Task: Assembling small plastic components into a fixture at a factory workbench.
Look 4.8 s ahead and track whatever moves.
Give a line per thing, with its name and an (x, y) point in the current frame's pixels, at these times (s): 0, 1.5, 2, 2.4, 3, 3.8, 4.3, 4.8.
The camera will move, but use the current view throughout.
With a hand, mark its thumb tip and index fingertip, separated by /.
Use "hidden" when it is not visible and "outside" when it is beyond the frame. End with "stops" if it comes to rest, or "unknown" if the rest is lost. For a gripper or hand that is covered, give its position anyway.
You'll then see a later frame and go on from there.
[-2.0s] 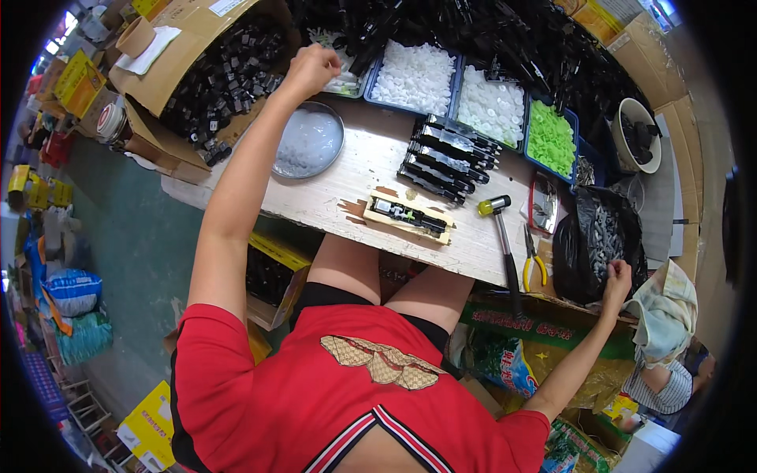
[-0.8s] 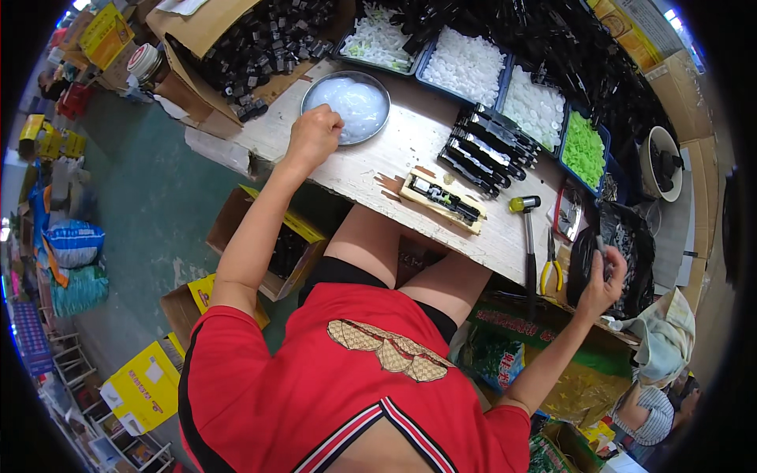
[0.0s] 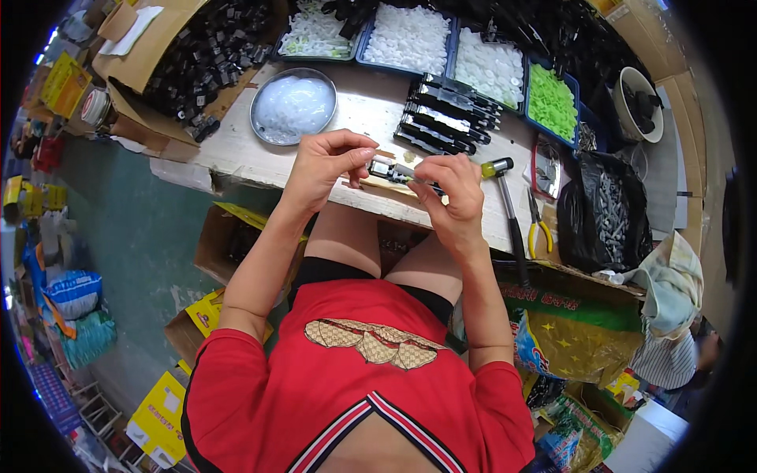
small grey plastic plunger: (408, 173) (438, 185) (431, 184) (426, 182) (425, 184) (420, 183) (424, 189) (424, 189)
left hand: (369, 151)/(374, 145) (396, 169)/(398, 159) (403, 186)/(405, 170) (404, 186)/(405, 172) (401, 186)/(400, 183) (394, 185)/(391, 182) stops
right hand: (415, 184)/(419, 175) (447, 192)/(450, 183) (443, 191)/(445, 181) (439, 189)/(441, 179) (450, 200)/(440, 191) (449, 201)/(437, 188) (583, 95)/(594, 102) (557, 63)/(561, 58)

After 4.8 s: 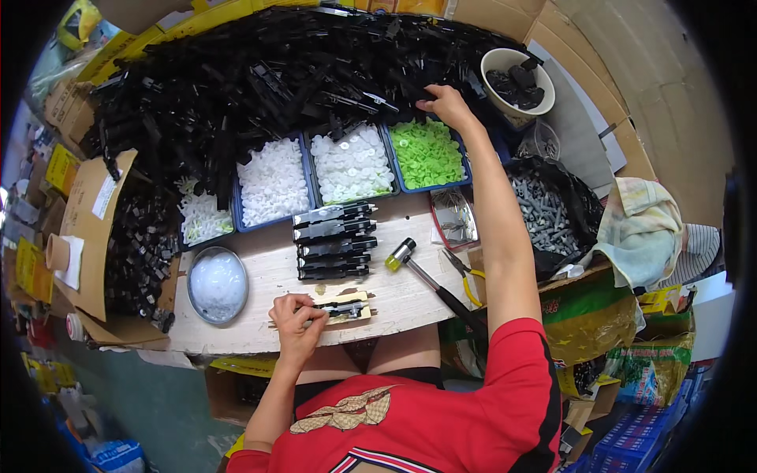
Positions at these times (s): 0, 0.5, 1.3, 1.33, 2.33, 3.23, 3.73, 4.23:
yellow-faced mallet with black handle: (431, 283) (431, 283) (431, 283) (431, 283) (426, 271) (369, 315) (348, 325) (333, 285)
long black plastic cover: hidden (386, 165) (308, 320) (308, 320) (328, 316) stops
left hand: (325, 319)/(321, 317) (326, 317)/(321, 314) (302, 323)/(289, 304) (302, 322)/(290, 302) (302, 320)/(323, 306) (304, 318)/(329, 304) (302, 313)/(313, 285) (305, 319)/(306, 297)
right hand: (417, 103)/(420, 94) (404, 161)/(395, 182) (335, 314)/(327, 295) (333, 314)/(326, 295) (424, 269)/(425, 257) (367, 317)/(370, 305) (349, 322)/(343, 305) (338, 284)/(344, 279)

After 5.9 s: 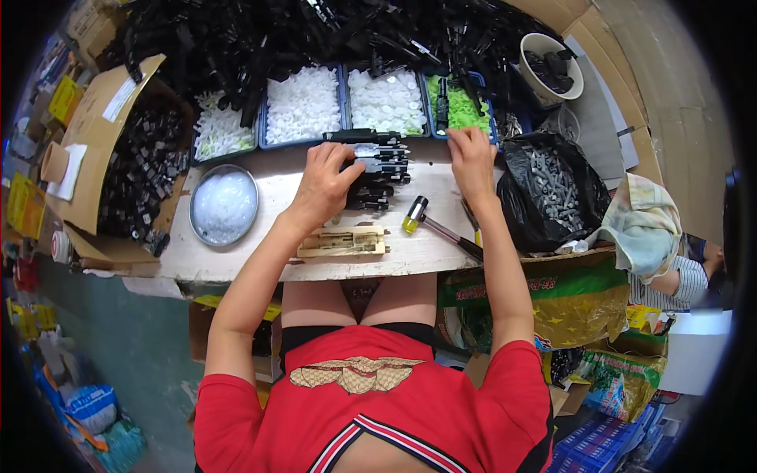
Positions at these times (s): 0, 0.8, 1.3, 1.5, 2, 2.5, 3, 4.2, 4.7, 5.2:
long black plastic housing: hidden hidden (446, 93) (445, 154) (326, 238) (328, 238) (333, 242) (349, 240) stops
short black plastic piece: hidden (380, 79) (380, 79) (380, 79) (380, 79) (380, 79) (380, 79) (382, 79) (422, 121) (442, 316)
left hand: (346, 177)/(360, 166) (196, 235)/(194, 230) (174, 251)/(171, 245) (175, 253)/(171, 247) (174, 232)/(162, 227) (181, 243)/(177, 239) (193, 246)/(191, 238) (313, 234)/(308, 233) (312, 232)/(305, 231) (298, 219)/(295, 217)
right hand: (451, 146)/(448, 137) (430, 63)/(432, 52) (471, 77)/(460, 71) (451, 134)/(442, 137) (323, 234)/(308, 229) (331, 255)/(321, 239) (347, 250)/(341, 236) (382, 91)/(389, 83) (423, 128)/(418, 121) (445, 310)/(441, 307)

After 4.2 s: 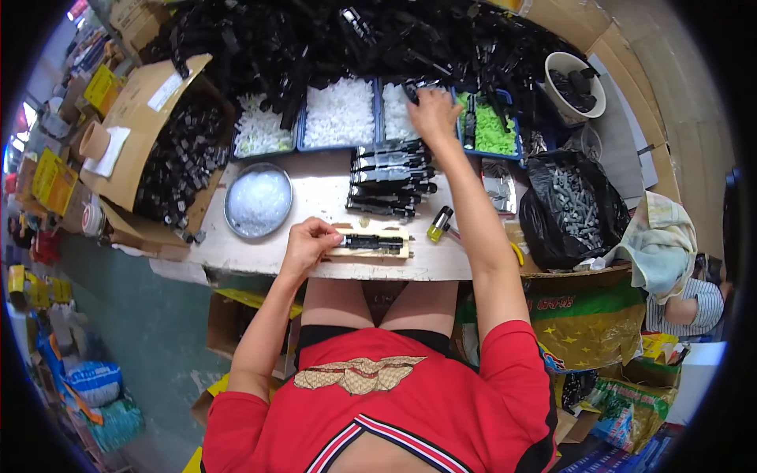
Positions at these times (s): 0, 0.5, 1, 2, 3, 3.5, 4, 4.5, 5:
short black plastic piece: (412, 93) (447, 134) (460, 329) hidden hidden hidden hidden hidden hidden
small white plastic gear: hidden hidden hidden hidden hidden (318, 114) (337, 177) (363, 243) (359, 249)
left hand: (340, 236)/(335, 235) (339, 235)/(333, 234) (327, 222)/(324, 220) (327, 215)/(323, 212) (325, 124)/(314, 114) (325, 120)/(325, 109) (336, 182)/(338, 168) (363, 246)/(366, 221) (362, 255)/(365, 226)
right hand: (412, 106)/(419, 98) (449, 141)/(444, 134) (463, 324)/(459, 321) (466, 300)/(464, 297) (479, 216)/(476, 215) (497, 191)/(494, 189) (507, 191)/(502, 186) (388, 236)/(375, 234) (375, 249)/(367, 245)

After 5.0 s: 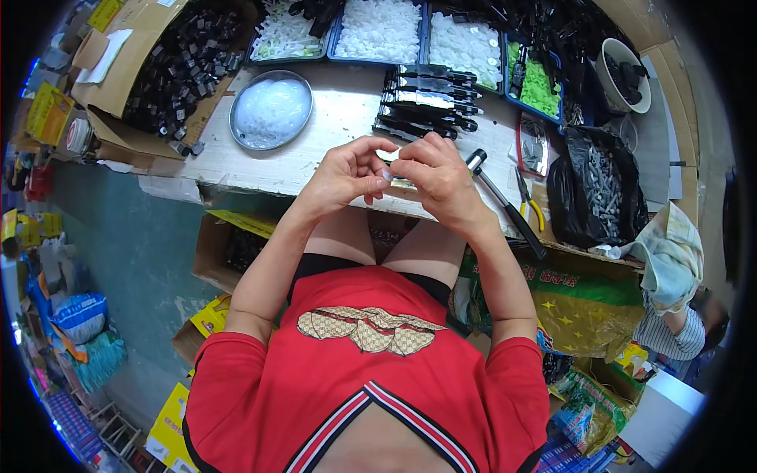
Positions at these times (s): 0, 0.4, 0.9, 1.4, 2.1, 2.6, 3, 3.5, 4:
left hand: (389, 182)/(395, 151) (388, 181)/(393, 153) (380, 185)/(383, 155) (380, 186)/(385, 155) (376, 168)/(381, 156) (367, 161)/(369, 149) (374, 167)/(368, 154) (428, 52)/(433, 51) (441, 43)/(440, 40)
right hand: (405, 178)/(398, 172) (403, 178)/(392, 175) (397, 180)/(388, 177) (392, 185)/(387, 181) (388, 167)/(391, 164) (385, 167)/(383, 164) (470, 152)/(470, 147) (533, 160)/(535, 159) (541, 154)/(540, 148)

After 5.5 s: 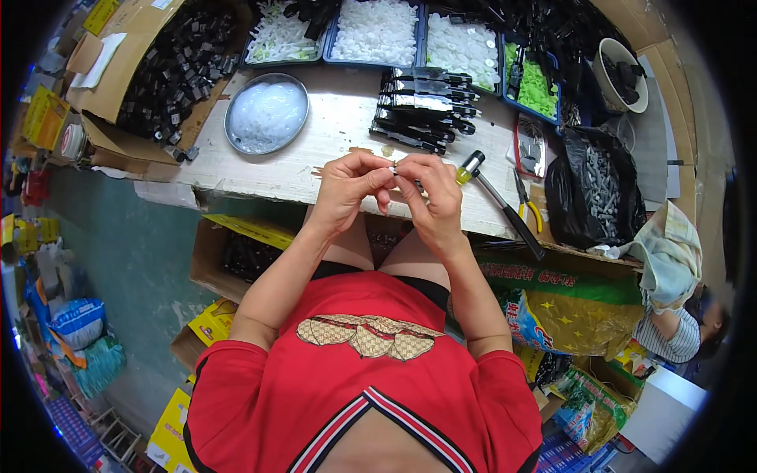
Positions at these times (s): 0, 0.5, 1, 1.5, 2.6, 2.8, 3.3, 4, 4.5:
small green plastic gear: hidden hidden hidden hidden hidden hidden (424, 169) (398, 184) (387, 180)
left hand: (384, 170)/(390, 164) (367, 171)/(369, 151) (374, 184)/(379, 164) (407, 170)/(409, 160) (532, 77)/(536, 77) (537, 76)/(536, 77) (414, 168)/(420, 157) (387, 186)/(389, 180) (377, 183)/(381, 177)
right hand: (401, 179)/(402, 170) (394, 174)/(394, 169) (395, 179)/(390, 170) (466, 172)/(465, 163) (527, 138)/(527, 136) (528, 144)/(526, 143) (479, 157)/(472, 155) (409, 171)/(403, 171) (399, 180)/(396, 173)

